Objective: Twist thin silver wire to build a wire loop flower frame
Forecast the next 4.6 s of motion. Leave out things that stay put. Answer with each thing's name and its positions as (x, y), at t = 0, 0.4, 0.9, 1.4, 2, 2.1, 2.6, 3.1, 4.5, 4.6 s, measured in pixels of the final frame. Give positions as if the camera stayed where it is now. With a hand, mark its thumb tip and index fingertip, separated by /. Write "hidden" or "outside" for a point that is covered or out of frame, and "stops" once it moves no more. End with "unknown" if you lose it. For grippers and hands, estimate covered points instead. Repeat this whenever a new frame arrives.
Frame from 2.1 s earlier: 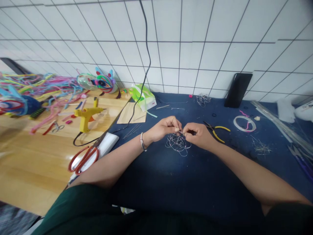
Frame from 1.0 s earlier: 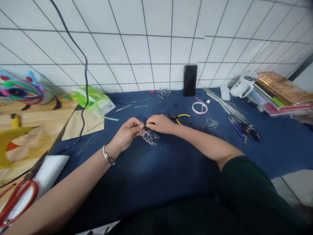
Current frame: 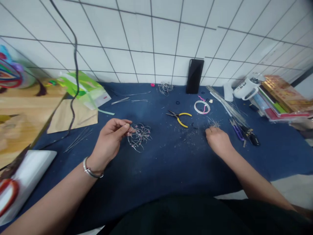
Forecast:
silver wire loop flower frame: (139, 136) (133, 136) (125, 136) (129, 137) (134, 126) (134, 127) (131, 122) (130, 123) (135, 121) (135, 120)
left hand: (130, 126)/(126, 126) (122, 124)/(121, 127) (114, 121)/(113, 123) (119, 123)/(118, 120) (136, 133)/(132, 127) (132, 132)/(131, 131) (112, 128)/(120, 130) (113, 129)/(121, 131) (125, 131)/(129, 131) (123, 132)/(128, 132)
right hand: (210, 134)/(209, 135) (194, 132)/(192, 131) (139, 136)/(132, 133) (138, 130)/(139, 131) (141, 126)/(141, 126) (142, 126)/(140, 126) (150, 125)/(144, 125) (148, 127)/(145, 125) (148, 130)/(143, 132) (149, 128)/(144, 130)

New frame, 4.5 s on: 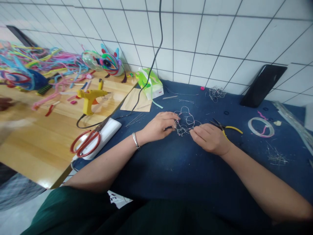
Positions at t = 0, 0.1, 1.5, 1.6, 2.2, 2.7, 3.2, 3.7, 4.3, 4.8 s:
silver wire loop flower frame: (185, 122) (185, 121) (182, 122) (182, 122) (184, 122) (186, 124) (185, 119) (177, 119) (185, 123) (184, 122)
left hand: (173, 128)/(175, 129) (171, 129)/(174, 130) (170, 123)/(172, 121) (171, 125)/(173, 122) (178, 131)/(180, 126) (183, 124)/(179, 124) (181, 126)/(178, 121) (172, 120)/(171, 117) (173, 123)/(173, 120) (167, 123)/(172, 117)
right hand: (195, 135)/(190, 136) (196, 134)/(191, 134) (197, 126)/(194, 127) (196, 126)/(195, 128) (197, 126)/(195, 128) (196, 127)/(194, 128) (198, 130)/(193, 130) (195, 127)/(192, 125) (196, 124)/(198, 125) (197, 123)/(202, 128)

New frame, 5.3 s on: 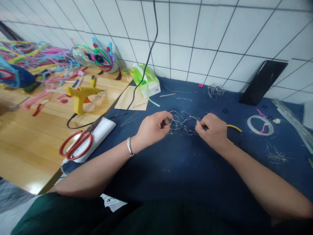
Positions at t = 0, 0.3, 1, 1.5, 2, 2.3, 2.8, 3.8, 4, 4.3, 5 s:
silver wire loop flower frame: (183, 123) (183, 123) (183, 124) (183, 123) (183, 122) (182, 123) (180, 128) (179, 130) (179, 129) (180, 126) (174, 127)
left hand: (167, 125)/(172, 119) (167, 125)/(172, 121) (168, 126)/(171, 123) (168, 125)/(172, 122) (169, 126)/(171, 120) (168, 128)/(169, 124) (165, 125)/(167, 126) (168, 125)/(167, 126) (168, 123)/(167, 125) stops
right hand: (201, 123)/(206, 130) (200, 123)/(205, 129) (201, 122)/(205, 129) (202, 122)/(206, 129) (202, 121)/(206, 128) (201, 122)/(205, 128) (200, 123)/(203, 128) (198, 123)/(203, 128) (198, 122)/(203, 128) (196, 121)/(198, 122) (180, 127)/(177, 118)

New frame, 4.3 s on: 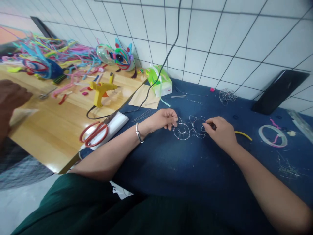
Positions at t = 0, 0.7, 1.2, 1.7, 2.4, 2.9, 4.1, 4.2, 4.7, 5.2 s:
silver wire loop flower frame: (189, 128) (184, 128) (188, 127) (187, 128) (189, 128) (188, 128) (187, 128) (187, 129) (188, 118) (180, 128)
left hand: (178, 120)/(177, 121) (180, 121)/(178, 123) (180, 122)/(178, 122) (182, 124)/(180, 126) (181, 121)/(179, 123) (181, 120)/(178, 121) (171, 123)/(174, 121) (171, 122)/(174, 121) (169, 116)/(172, 115) (164, 122)/(169, 123)
right hand: (206, 125)/(208, 126) (190, 128)/(188, 120) (197, 132)/(195, 129) (191, 131)/(191, 134) (195, 130)/(196, 134) (195, 130)/(194, 135) (201, 125)/(199, 124) (197, 126)/(198, 122) (207, 117)/(208, 121) (196, 141)/(194, 141)

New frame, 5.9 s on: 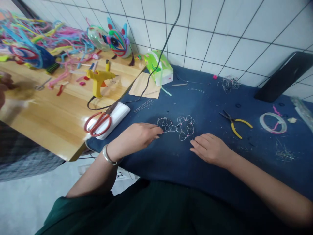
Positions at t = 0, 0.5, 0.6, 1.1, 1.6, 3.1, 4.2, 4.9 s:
silver wire loop flower frame: (177, 127) (172, 129) (172, 129) (175, 129) (177, 126) (176, 119) (178, 128) (176, 129)
left hand: (157, 136)/(163, 135) (149, 137)/(153, 137) (150, 134)/(154, 134) (166, 126)/(166, 126) (168, 122)/(167, 124) (168, 118)/(169, 120) (172, 123)/(164, 127) (169, 126)/(165, 128)
right hand: (195, 150)/(191, 145) (199, 138)/(194, 137) (198, 139)/(193, 138) (192, 143)/(187, 142) (193, 141)/(189, 138) (188, 133)/(186, 131) (187, 140)/(188, 142) (183, 144)/(189, 148)

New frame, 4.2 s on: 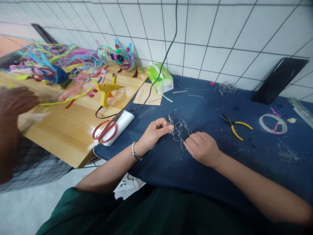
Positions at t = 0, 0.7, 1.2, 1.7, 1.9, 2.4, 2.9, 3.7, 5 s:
silver wire loop flower frame: (179, 131) (177, 133) (176, 135) (175, 136) (174, 138) (177, 135) (177, 137) (180, 140) (182, 138)
left hand: (173, 127)/(166, 131) (171, 129)/(167, 132) (169, 133)/(165, 133) (168, 132)/(165, 132) (167, 132)/(164, 132) (166, 133)/(163, 134) (161, 125)/(163, 127) (172, 132)/(175, 135) (172, 133)/(173, 136)
right hand: (189, 143)/(189, 145) (185, 147)/(191, 151) (187, 141)/(187, 143) (177, 131)/(180, 133) (181, 134)/(182, 136) (184, 130)/(185, 133) (184, 131)/(183, 134) (183, 132)/(181, 135) (188, 131)/(186, 134)

